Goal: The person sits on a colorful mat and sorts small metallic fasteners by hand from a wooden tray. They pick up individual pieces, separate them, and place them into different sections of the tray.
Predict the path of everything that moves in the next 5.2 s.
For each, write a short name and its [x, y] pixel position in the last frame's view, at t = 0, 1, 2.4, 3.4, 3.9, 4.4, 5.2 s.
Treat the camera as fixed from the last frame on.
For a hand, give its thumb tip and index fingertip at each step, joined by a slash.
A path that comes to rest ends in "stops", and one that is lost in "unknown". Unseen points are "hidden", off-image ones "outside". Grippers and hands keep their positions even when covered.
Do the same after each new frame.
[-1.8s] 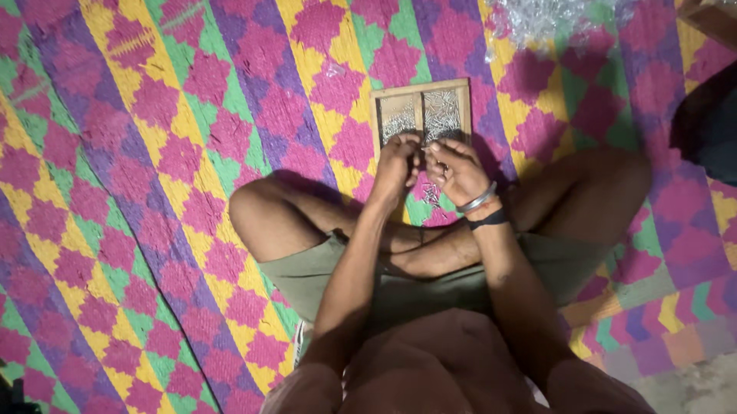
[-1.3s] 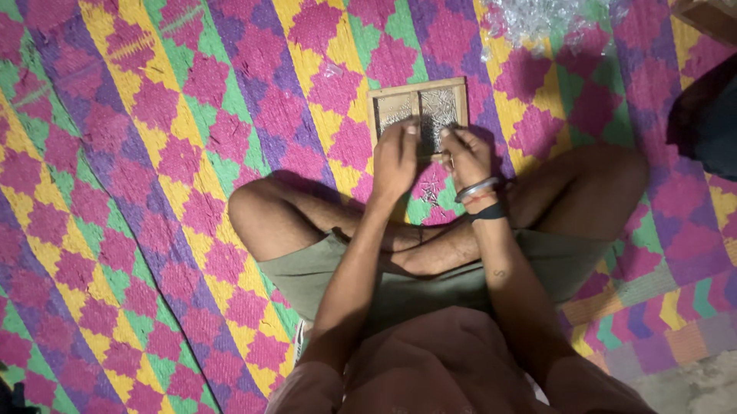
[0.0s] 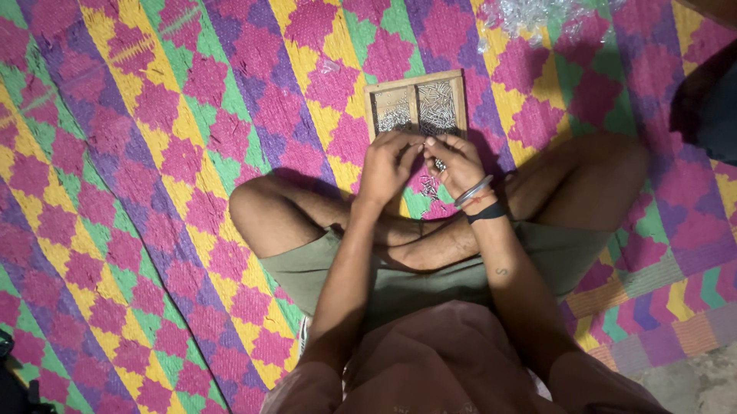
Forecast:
left hand: [417, 147]/[417, 139] [402, 127]/[412, 127] [407, 132]/[407, 140] [405, 121]/[417, 142] [410, 123]/[409, 146] [427, 141]/[426, 126] [419, 145]/[419, 137]
right hand: [431, 142]/[430, 143] [436, 128]/[434, 130] [420, 145]/[419, 149] [420, 140]/[418, 147] [418, 142]/[418, 148] [460, 126]/[439, 129] [444, 134]/[430, 133]

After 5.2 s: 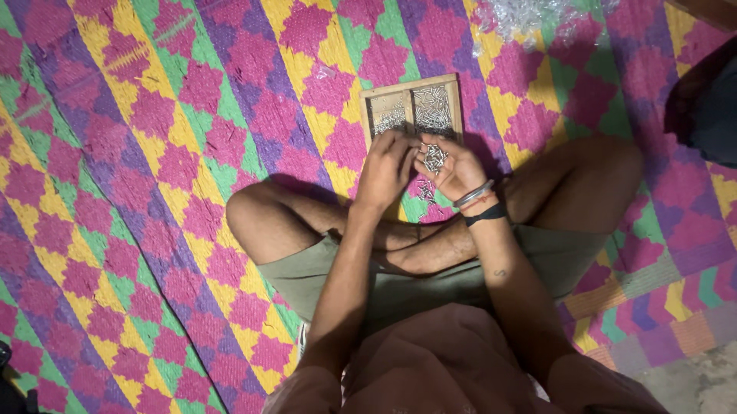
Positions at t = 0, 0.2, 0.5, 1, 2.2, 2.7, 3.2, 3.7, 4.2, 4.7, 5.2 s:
handful of small metal screws: [434, 159] [433, 159] [428, 173] [420, 175] hidden hidden hidden hidden hidden [444, 155] [430, 160]
left hand: [415, 151]/[415, 142] [420, 157]/[416, 148] [411, 161]/[413, 146] [414, 164]/[410, 157] [395, 144]/[402, 147] [402, 135]/[407, 154] [407, 135]/[410, 149] [414, 137]/[416, 151] [401, 130]/[404, 148] [410, 146]/[397, 140] [416, 153]/[415, 134]
right hand: [440, 139]/[426, 138] [438, 140]/[424, 136] [418, 145]/[417, 149] [417, 150]/[407, 149] [404, 153]/[403, 156] [405, 152]/[405, 153] [413, 149]/[409, 150] [422, 147]/[420, 152] [406, 159]/[407, 159] [443, 133]/[441, 135] [441, 141]/[424, 140]

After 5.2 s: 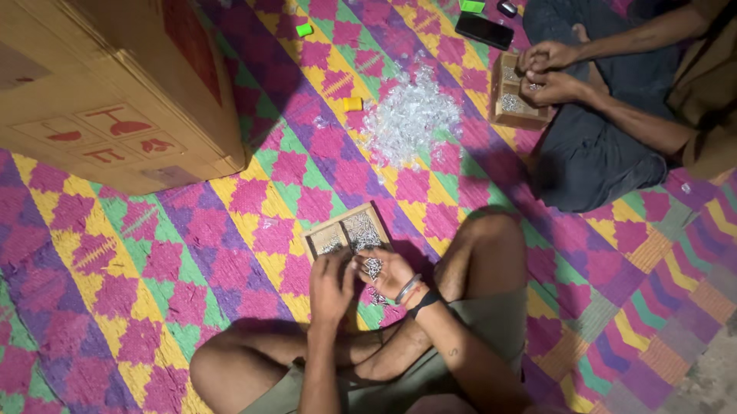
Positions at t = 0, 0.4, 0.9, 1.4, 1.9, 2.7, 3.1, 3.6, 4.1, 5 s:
left hand: [352, 265]/[347, 250] [361, 268]/[360, 258] [361, 269]/[359, 261] [351, 263]/[350, 257] [351, 264]/[352, 258] [343, 257]/[351, 253] [339, 253]/[352, 262] [340, 251]/[351, 261] [358, 258]/[356, 241] [353, 264]/[347, 259]
right hand: [376, 250]/[362, 253] [370, 254]/[360, 254] [370, 255]/[361, 255] [361, 259]/[361, 263] [359, 265]/[357, 269] [355, 262]/[353, 264] [352, 264]/[350, 266] [353, 265]/[351, 268] [382, 238]/[369, 243] [366, 251]/[361, 251]

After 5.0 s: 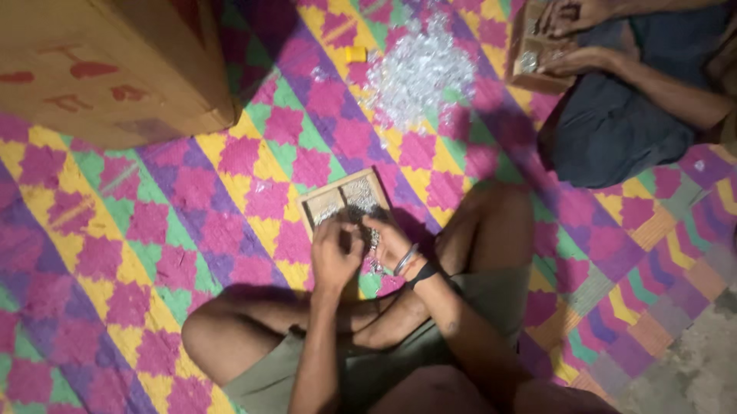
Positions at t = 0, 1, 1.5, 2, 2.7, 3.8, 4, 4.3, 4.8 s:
left hand: [354, 235]/[347, 229] [345, 230]/[345, 233] [345, 226]/[354, 229] [349, 222]/[356, 235] [349, 223]/[356, 234] [370, 236]/[369, 224] [368, 238]/[367, 230] [370, 235]/[365, 230] [353, 231]/[352, 225]
right hand: [366, 220]/[360, 220] [353, 234]/[354, 237] [355, 237]/[353, 239] [357, 233]/[357, 236] [357, 234]/[355, 238] [375, 214]/[371, 217] [373, 218]/[369, 217] [369, 218]/[367, 216] [360, 228]/[358, 232]

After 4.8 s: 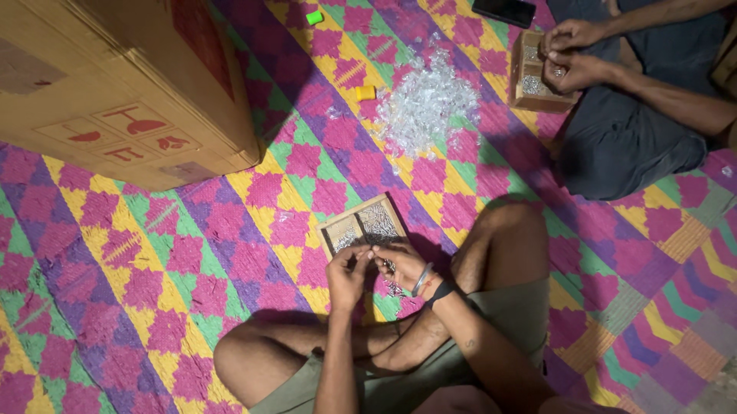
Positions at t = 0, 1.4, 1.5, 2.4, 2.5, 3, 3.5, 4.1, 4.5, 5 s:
handful of small metal screws: [388, 266] hidden hidden hidden hidden [393, 249] [387, 255] [388, 267] stops
left hand: [369, 254]/[368, 248] [358, 249]/[369, 252] [359, 249]/[371, 254] [356, 246]/[370, 254] [353, 246]/[369, 251] [368, 252]/[364, 234] stops
right hand: [376, 251]/[374, 255] [370, 253]/[369, 256] [371, 255]/[367, 255] [376, 252]/[374, 255] [377, 249]/[376, 252] [402, 228]/[384, 236] [385, 242]/[377, 239] [375, 251]/[374, 253] stops

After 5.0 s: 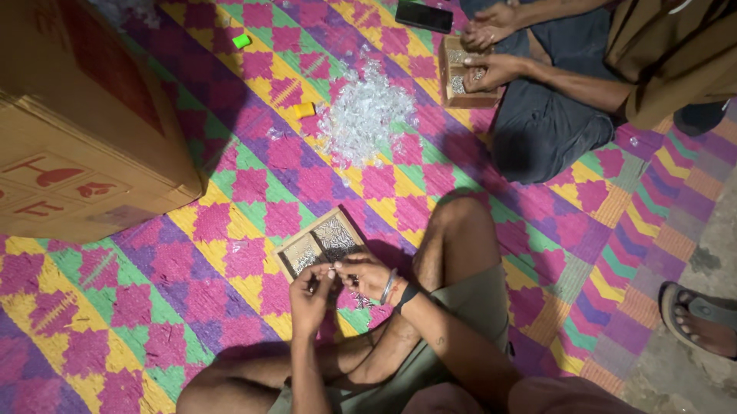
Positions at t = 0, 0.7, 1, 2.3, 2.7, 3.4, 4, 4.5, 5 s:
handful of small metal screws: [351, 281] hidden hidden hidden hidden hidden hidden [359, 271] [375, 259]
left hand: [331, 273]/[332, 267] [328, 274]/[326, 268] [330, 279]/[330, 272] [318, 268]/[325, 269] [318, 269]/[330, 269] [307, 262]/[326, 265] [301, 259]/[321, 261] [323, 273]/[315, 258] [284, 302]/[277, 295]
right hand: [339, 267]/[340, 267] [334, 267]/[337, 271] [335, 271]/[339, 272] [329, 274]/[328, 273] [330, 273]/[327, 274] [330, 264]/[325, 265] [332, 261]/[333, 262] [342, 258]/[344, 259] [364, 238]/[366, 247]

